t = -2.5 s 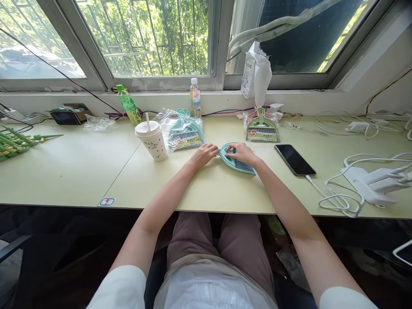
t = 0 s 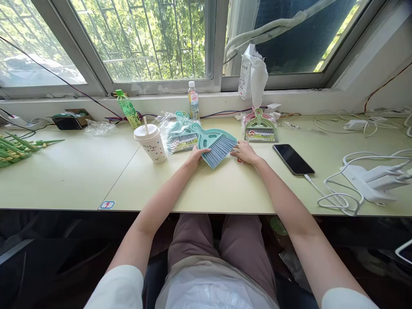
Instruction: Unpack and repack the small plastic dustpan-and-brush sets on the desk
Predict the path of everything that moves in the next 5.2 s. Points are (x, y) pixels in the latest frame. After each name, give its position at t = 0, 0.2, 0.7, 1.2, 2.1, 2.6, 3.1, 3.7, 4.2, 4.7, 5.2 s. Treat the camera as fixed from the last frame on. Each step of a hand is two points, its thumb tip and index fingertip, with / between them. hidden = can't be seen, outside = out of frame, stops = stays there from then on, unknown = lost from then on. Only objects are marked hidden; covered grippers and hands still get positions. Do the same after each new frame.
teal dustpan and brush set: (216, 145) (216, 145) (214, 145) (213, 145) (214, 145) (215, 143) (213, 140) (216, 139) (222, 137) (219, 139) (219, 140)
yellow printed label card: (239, 158) (234, 160) (233, 159) (243, 141) (222, 148) (220, 148) (219, 145) (221, 143) (227, 140) (224, 143) (224, 143)
left hand: (211, 150)/(206, 140) (211, 150)/(207, 140) (209, 149)/(205, 142) (210, 149)/(205, 140) (215, 154)/(212, 142) (213, 153)/(209, 139) (212, 151)/(206, 137) (209, 143)/(204, 133) (188, 144)/(180, 132) (183, 144)/(188, 139) (179, 145)/(185, 137)
right hand: (230, 153)/(230, 150) (228, 154)/(226, 152) (230, 154)/(230, 154) (248, 137)/(249, 128) (228, 148)/(226, 135) (234, 145)/(226, 141) (223, 143)/(224, 142) (220, 147)/(222, 143) (225, 145)/(229, 141) stops

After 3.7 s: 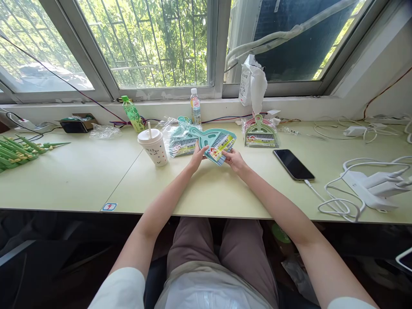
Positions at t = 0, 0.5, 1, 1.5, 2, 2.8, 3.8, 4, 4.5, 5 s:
teal dustpan and brush set: (217, 143) (223, 141) (220, 144) (220, 144) (219, 144) (232, 140) (230, 142) (231, 142) (227, 142) (215, 146)
yellow printed label card: (222, 148) (228, 145) (225, 147) (225, 148) (225, 148) (237, 143) (235, 144) (236, 144) (233, 144) (222, 147)
clear plastic bag: (177, 132) (179, 133) (182, 135) (184, 137) (183, 137) (187, 139) (187, 138) (186, 137) (188, 132) (187, 126)
left hand: (211, 147)/(206, 137) (190, 148)/(182, 136) (185, 148)/(190, 143) (181, 149)/(187, 142) (180, 147)/(187, 139) (206, 156)/(208, 151) (197, 154)/(203, 152) (199, 150)/(200, 150) (185, 151)/(187, 138) (180, 145)/(180, 134)
right hand: (221, 151)/(223, 148) (226, 149)/(230, 146) (225, 151)/(228, 147) (225, 151)/(228, 147) (225, 151)/(227, 147) (236, 147)/(238, 142) (234, 148)/(237, 144) (235, 148)/(237, 144) (232, 148)/(234, 145) (224, 150)/(224, 147)

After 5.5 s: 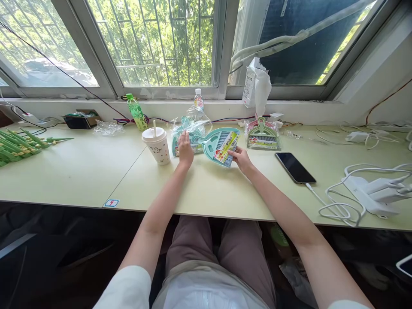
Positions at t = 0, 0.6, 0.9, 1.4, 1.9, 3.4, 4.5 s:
clear plastic bag: (196, 125) (211, 129) (213, 129) (211, 125) (210, 129) (206, 135) (210, 138)
left hand: (188, 145)/(191, 130) (205, 151)/(213, 139) (211, 150)/(217, 138) (203, 136)/(198, 130) (212, 143)/(214, 143) (194, 137)/(190, 130) (217, 153)/(219, 145)

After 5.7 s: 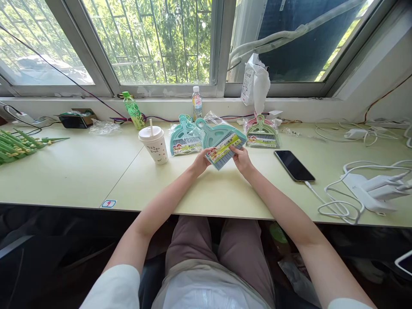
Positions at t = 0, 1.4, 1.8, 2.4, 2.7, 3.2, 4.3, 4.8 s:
teal dustpan and brush set: (223, 143) (218, 146) (218, 146) (222, 144) (216, 139) (216, 140) (218, 144) (218, 144)
yellow printed label card: (225, 148) (220, 152) (219, 151) (223, 148) (217, 143) (217, 142) (219, 145) (219, 146)
clear plastic bag: (214, 130) (217, 139) (217, 140) (221, 139) (215, 137) (216, 138) (217, 144) (217, 144)
right hand: (230, 145)/(231, 143) (233, 143)/(233, 137) (234, 145)/(236, 139) (240, 142)/(242, 140) (232, 148)/(233, 132) (233, 146)/(235, 137) (234, 147)/(238, 141) (231, 149)/(231, 146)

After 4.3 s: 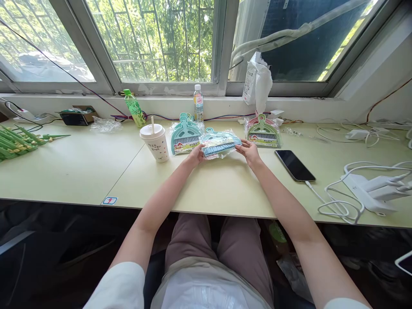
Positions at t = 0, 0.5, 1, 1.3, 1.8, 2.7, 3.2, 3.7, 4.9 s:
left hand: (206, 146)/(209, 146) (208, 149)/(209, 147) (211, 152)/(212, 149) (211, 153)/(211, 149) (211, 153)/(211, 148) (207, 149)/(207, 145) (204, 147)/(202, 145) (203, 147)/(203, 143) (211, 153)/(206, 134)
right hand: (235, 146)/(239, 140) (232, 148)/(232, 145) (234, 151)/(236, 146) (231, 156)/(236, 142) (235, 158)/(234, 144) (235, 145)/(239, 137) (240, 147)/(232, 140) (232, 146)/(227, 141) (236, 140)/(233, 137)

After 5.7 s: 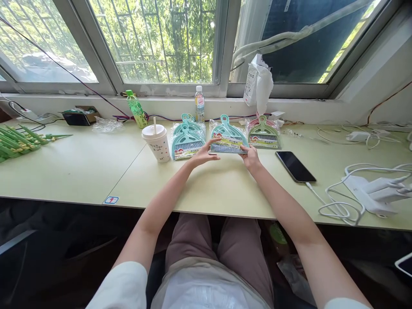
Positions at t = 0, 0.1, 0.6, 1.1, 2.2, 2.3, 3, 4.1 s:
teal dustpan and brush set: (227, 137) (228, 138) (224, 141) (227, 143) (220, 147) stops
yellow printed label card: (227, 142) (228, 141) (223, 144) (226, 146) hidden hidden hidden (220, 149)
clear plastic bag: (227, 136) (228, 137) (224, 140) (227, 142) (220, 146) stops
left hand: (221, 157)/(223, 140) (222, 156)/(222, 144) (210, 141)/(211, 149) (214, 144)/(215, 147) (203, 138)/(206, 143) (203, 138)/(206, 143) (217, 146)/(213, 146) (214, 148)/(212, 153)
right hand: (240, 146)/(244, 143) (240, 146)/(244, 143) (233, 145)/(237, 142) (234, 145)/(235, 142) (227, 156)/(224, 143) (226, 152)/(224, 147) (230, 146)/(227, 146) (231, 153)/(232, 146)

